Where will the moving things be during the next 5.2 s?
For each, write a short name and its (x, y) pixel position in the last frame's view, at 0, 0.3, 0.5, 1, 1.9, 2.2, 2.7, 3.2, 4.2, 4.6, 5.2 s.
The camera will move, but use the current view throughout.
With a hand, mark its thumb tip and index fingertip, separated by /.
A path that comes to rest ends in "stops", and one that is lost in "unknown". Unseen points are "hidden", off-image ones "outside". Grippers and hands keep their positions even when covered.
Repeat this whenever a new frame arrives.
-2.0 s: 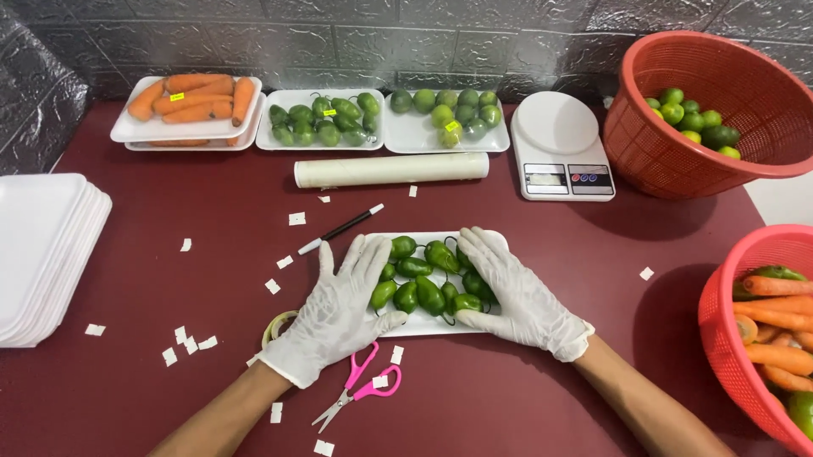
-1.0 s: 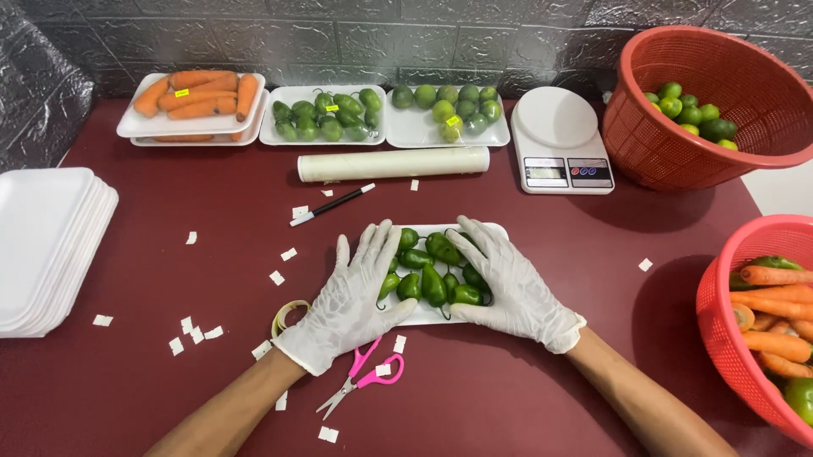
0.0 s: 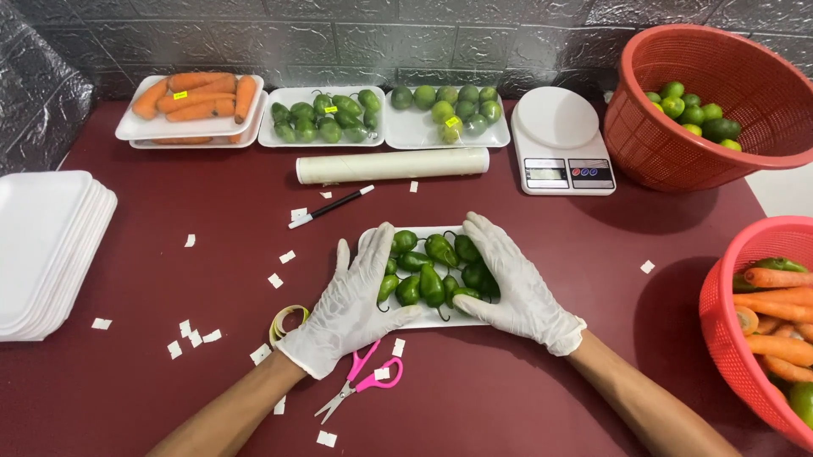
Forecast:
white foam tray of green peppers: (432, 275) (433, 277) (433, 277) (440, 277) (442, 281) (445, 287) (478, 307) (489, 309) (571, 279) stops
pink-handled scissors: (357, 381) (357, 381) (357, 381) (357, 381) (357, 381) (357, 381) (357, 381) (351, 385) (355, 383) (365, 349) hidden
roll of yellow price labels: (290, 325) (290, 325) (290, 325) (290, 325) (311, 343) (309, 346) (287, 330) (287, 330) (287, 330) (286, 327) (252, 317)
left hand: (417, 314)/(395, 229) (420, 306)/(404, 231) (418, 305)/(404, 232) (410, 298)/(389, 228) (360, 272)/(361, 251) (375, 275)/(370, 285) (406, 336)/(392, 361) (413, 358)/(418, 363) (402, 371)/(421, 364) (379, 352)/(410, 355) (337, 334)/(375, 317)
right hand: (456, 305)/(462, 225) (447, 315)/(449, 235) (444, 317)/(449, 232) (493, 265)/(483, 215) (521, 242)/(517, 206) (530, 252)/(533, 215) (537, 320)/(555, 273) (536, 327)/(559, 277) (630, 280)/(647, 259) (518, 319)/(597, 249) (527, 315)/(613, 249)

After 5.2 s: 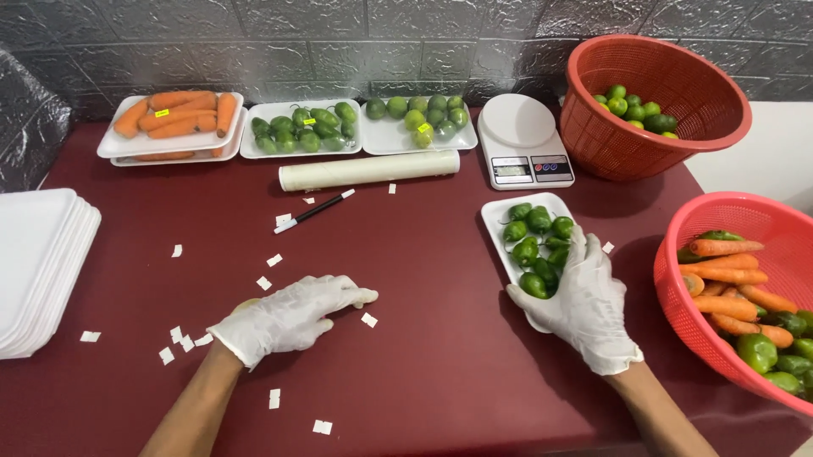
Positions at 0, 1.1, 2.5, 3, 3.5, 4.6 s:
white foam tray of green peppers: (541, 259) (578, 258) (585, 255) stops
roll of cling film: (370, 170) (370, 170) (373, 176) (388, 204) (361, 259) (371, 268)
roll of yellow price labels: (248, 311) (169, 341) stops
black marker with white ends: (315, 211) (306, 210) (237, 203) stops
left hand: (330, 325)/(365, 307) (290, 246)/(285, 223) (301, 233)/(284, 195) (320, 249)/(294, 188) (356, 280)/(361, 256) (366, 294)/(367, 269)
right hand: (505, 295)/(576, 229) (539, 288)/(613, 231) (457, 175)/(469, 154) (434, 231)/(454, 207) (442, 200)/(440, 186) (448, 209)/(446, 220)

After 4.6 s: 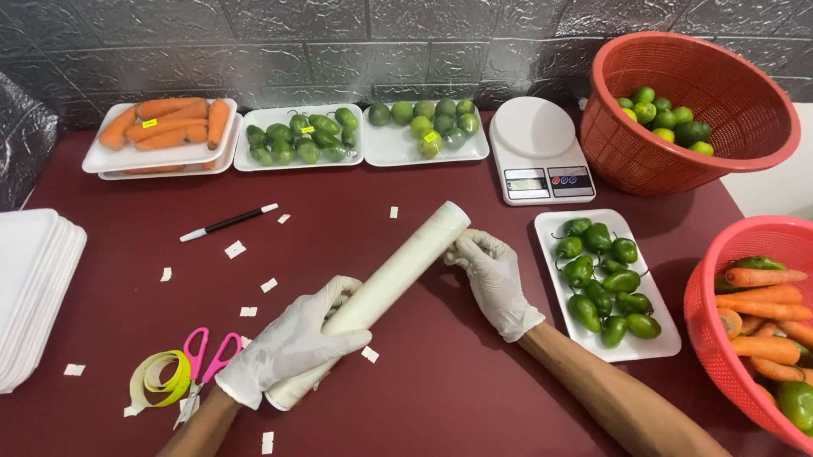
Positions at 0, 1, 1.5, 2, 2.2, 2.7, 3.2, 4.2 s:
roll of cling film: (370, 303) (373, 307) (377, 304) (377, 302) (379, 300) (377, 285) (337, 328) (404, 346)
left hand: (363, 340)/(365, 306) (372, 339)/(373, 307) (375, 334)/(377, 300) (374, 336)/(374, 298) (372, 333)/(372, 294) (373, 320)/(370, 288) (342, 297)/(351, 269) (382, 340)/(415, 320)
right hand: (455, 237)/(453, 249) (456, 238)/(457, 256) (464, 240)/(456, 245) (456, 243)/(449, 255) (458, 243)/(455, 251) (469, 236)/(468, 241) (452, 249)/(429, 240) (443, 257)/(435, 265)

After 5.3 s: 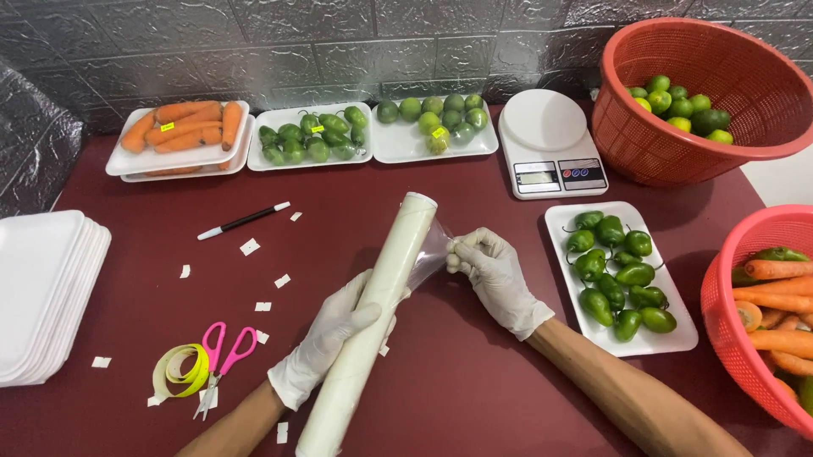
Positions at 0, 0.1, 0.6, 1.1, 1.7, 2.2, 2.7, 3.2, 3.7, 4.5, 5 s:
roll of cling film: (370, 322) (365, 321) (370, 330) (375, 326) (377, 317) (374, 309) (379, 304) (394, 309) (380, 298) (381, 288) (361, 281)
left hand: (378, 309)/(400, 281) (375, 305)/(398, 279) (378, 317)/(408, 288) (390, 314)/(399, 277) (387, 307)/(398, 257) (382, 288)/(393, 249) (372, 293)/(387, 241) (396, 308)/(388, 245) (366, 282)/(381, 244) (368, 279)/(361, 233) (374, 283)/(366, 245)
right hand: (457, 245)/(463, 253) (459, 242)/(463, 251) (465, 234)/(428, 243) (462, 239)/(459, 256) (427, 286)/(409, 293) (424, 276)/(419, 286) (413, 302)/(403, 307) (412, 298)/(419, 313) (420, 282)/(418, 296) (398, 317)/(396, 319) (409, 293)/(407, 299)

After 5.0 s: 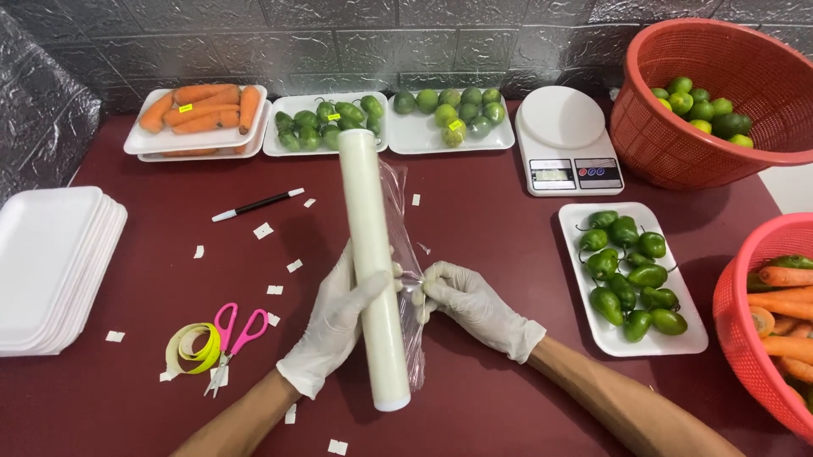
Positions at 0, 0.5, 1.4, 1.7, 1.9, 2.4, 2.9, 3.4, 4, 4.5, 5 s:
roll of cling film: (375, 269) (362, 256) (350, 243) (331, 241) (320, 247) (307, 244) (368, 289) (395, 315) (378, 295) (365, 298) (352, 286)
left hand: (389, 271)/(381, 234) (357, 253)/(375, 234) (351, 250)/(343, 216) (322, 236)/(332, 211) (300, 234)/(340, 224) (290, 227)/(335, 221) (356, 272)/(390, 247) (393, 299)/(427, 272) (396, 308)/(401, 279) (376, 292)/(398, 288) (366, 289)/(384, 265)
right hand: (421, 283)/(419, 289) (427, 276)/(416, 287) (405, 325)/(402, 320) (411, 313)/(401, 302) (408, 316)/(401, 309) (411, 324)/(400, 313) (461, 263)/(430, 240) (481, 243)/(467, 237) (493, 232)/(485, 236) (501, 227)/(494, 234) (484, 237)/(439, 238)

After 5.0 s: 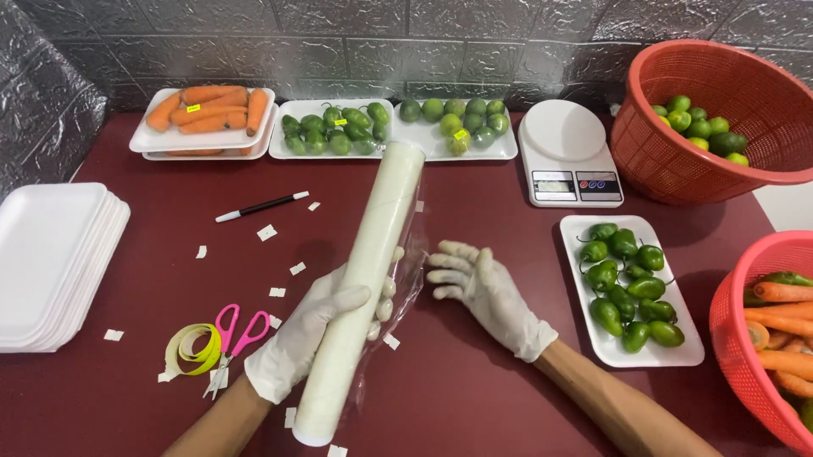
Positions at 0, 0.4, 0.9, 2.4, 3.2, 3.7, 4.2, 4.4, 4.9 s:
roll of cling film: (361, 291) (384, 302) (376, 282) (313, 251) (350, 287) (354, 268) (356, 251) (356, 254) (360, 268)
left hand: (376, 293)/(393, 270) (391, 312)/(423, 278) (394, 288)/(389, 272) (324, 253)/(336, 235) (344, 272)/(367, 229) (362, 286)/(369, 240) (372, 272)/(355, 222) (371, 270)/(356, 224) (374, 282)/(367, 232)
right hand: (489, 245)/(443, 245) (450, 296)/(401, 297) (454, 275)/(451, 281) (494, 231)/(490, 241) (590, 237)/(587, 247) (584, 217)/(579, 222) (540, 188)/(544, 194) (536, 189)/(539, 196) (565, 208)/(563, 215)

